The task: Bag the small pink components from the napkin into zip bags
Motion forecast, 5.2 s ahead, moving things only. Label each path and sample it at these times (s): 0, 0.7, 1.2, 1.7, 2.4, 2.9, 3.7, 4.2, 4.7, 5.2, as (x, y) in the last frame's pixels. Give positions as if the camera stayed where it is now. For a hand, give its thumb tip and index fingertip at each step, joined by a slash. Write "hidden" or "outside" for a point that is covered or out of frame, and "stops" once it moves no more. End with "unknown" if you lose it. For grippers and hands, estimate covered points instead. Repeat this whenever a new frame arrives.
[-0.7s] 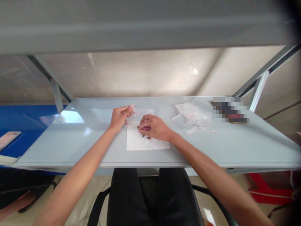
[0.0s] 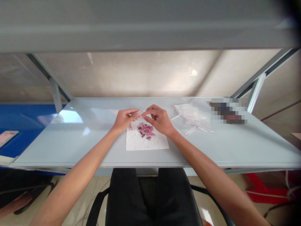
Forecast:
small clear zip bag: (135, 121) (138, 117) (141, 117) (148, 115) (148, 118) (137, 118) (137, 121) (136, 122) (139, 126) (120, 119)
left hand: (141, 113)/(141, 112) (138, 109)/(137, 111) (139, 111)/(138, 111) (139, 110)/(137, 110) (141, 111)/(138, 113) (138, 110)/(135, 114) (138, 112)/(138, 114) (138, 112)/(137, 115) (137, 112)/(137, 119) (120, 110)/(118, 113)
right hand: (144, 115)/(143, 116) (137, 109)/(139, 113) (139, 109)/(141, 113) (143, 109)/(142, 113) (142, 110)/(142, 113) (141, 110)/(142, 115) (140, 111)/(141, 118) (138, 113)/(139, 116) (143, 113)/(142, 116) (180, 110)/(184, 99)

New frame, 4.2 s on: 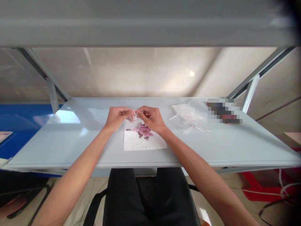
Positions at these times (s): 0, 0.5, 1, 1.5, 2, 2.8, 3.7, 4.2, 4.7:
small clear zip bag: (133, 121) (135, 125) (116, 119) (111, 118) stops
small clear zip bag: hidden hidden (178, 110) (177, 109) (139, 115) (136, 117) (133, 121) (125, 122) (128, 123)
left hand: (135, 112)/(134, 115) (135, 112)/(135, 119) (117, 110)/(116, 113) (113, 107)/(113, 105) (139, 119)/(136, 106) (130, 113)/(130, 114) (134, 117)/(133, 114) (129, 114)/(128, 113) (131, 117)/(132, 113)
right hand: (136, 113)/(136, 116) (140, 113)/(140, 116) (177, 110)/(181, 99) (182, 112)/(181, 104) (144, 112)/(142, 109) (143, 116)/(141, 115) (136, 118)/(133, 118) (146, 119)/(142, 119) (151, 129)/(149, 130)

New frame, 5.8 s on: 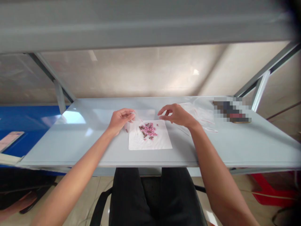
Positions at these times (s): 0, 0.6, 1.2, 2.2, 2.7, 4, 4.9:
small clear zip bag: (130, 123) (133, 124) (134, 125) (136, 129) (135, 127) (135, 129) (139, 128)
left hand: (136, 116)/(134, 113) (138, 118)/(139, 116) (137, 117)/(136, 115) (140, 121)/(139, 119) (137, 118)/(135, 116) (139, 120)/(137, 118) (138, 117)/(137, 119)
right hand: (157, 117)/(156, 116) (147, 117)/(146, 117) (155, 128)/(152, 128) (144, 121)/(142, 118) (156, 129)/(156, 129) (153, 122)/(152, 124) (139, 118)/(141, 121)

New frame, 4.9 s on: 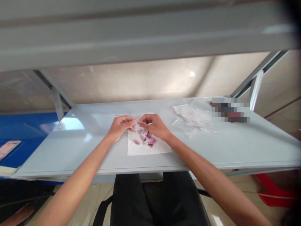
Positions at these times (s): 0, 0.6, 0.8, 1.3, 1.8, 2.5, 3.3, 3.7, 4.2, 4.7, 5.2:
small clear zip bag: (138, 133) (137, 130) (137, 132) (137, 131) (136, 129) (136, 130) (131, 129) (131, 128) (120, 122) (117, 122) (110, 122)
small clear zip bag: hidden hidden hidden hidden hidden hidden hidden hidden (178, 110) (172, 112) (137, 114)
left hand: (137, 122)/(136, 124) (136, 120)/(135, 122) (137, 122)/(135, 124) (137, 122)/(135, 124) (135, 120)/(133, 122) (136, 122)/(134, 124) (131, 120)/(131, 124) (130, 121)/(130, 123) (114, 116)/(117, 114) (118, 121)/(118, 116) (131, 121)/(129, 112)
right hand: (138, 123)/(140, 125) (138, 121)/(139, 126) (137, 123)/(139, 127) (138, 123)/(140, 127) (139, 122)/(139, 125) (138, 123)/(137, 127) (136, 122)/(136, 127) (138, 121)/(133, 122) (181, 111)/(181, 103) (172, 111)/(173, 105) (149, 115)/(148, 114)

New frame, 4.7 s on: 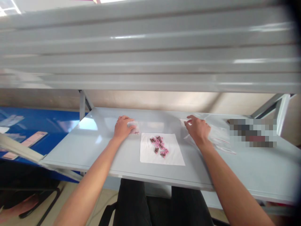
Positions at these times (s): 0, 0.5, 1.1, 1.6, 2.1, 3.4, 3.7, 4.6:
small clear zip bag: (186, 124) (154, 122) (149, 127) (150, 128) hidden (147, 127) (148, 130) (150, 131)
left hand: (133, 125)/(134, 121) (148, 127)/(146, 119) (150, 131)/(146, 123) (152, 132)/(149, 134) unknown
right hand: (186, 123)/(187, 118) (165, 124)/(164, 122) (159, 136)/(157, 136) (155, 128)/(154, 128) (164, 137)/(161, 135) (162, 140)/(159, 140) (159, 130)/(159, 131) (160, 130)/(159, 131)

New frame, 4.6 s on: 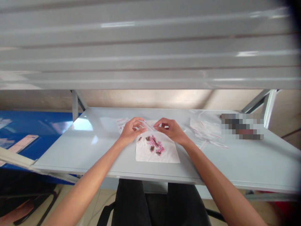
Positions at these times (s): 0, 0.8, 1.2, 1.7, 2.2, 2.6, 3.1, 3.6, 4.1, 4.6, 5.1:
small clear zip bag: (145, 131) (144, 130) (145, 131) (146, 131) (142, 128) (145, 131) (145, 137) (144, 135) (143, 134) (146, 133) (146, 132)
left hand: (147, 130)/(144, 122) (149, 130)/(144, 119) (148, 130)/(145, 121) (148, 130)/(146, 120) (144, 125)/(141, 116) (150, 132)/(148, 120) (148, 127)/(146, 128) (146, 125)/(144, 128) (146, 125)/(144, 127) (147, 127)/(145, 127) (147, 126)/(146, 127)
right hand: (155, 130)/(154, 130) (157, 138)/(152, 139) (155, 136)/(153, 138) (154, 127)/(149, 125) (152, 133)/(150, 135) (151, 127)/(149, 131) (148, 130)/(149, 129) (148, 128)/(148, 130) (149, 128)/(148, 131) (149, 128)/(150, 133) (150, 128)/(151, 132)

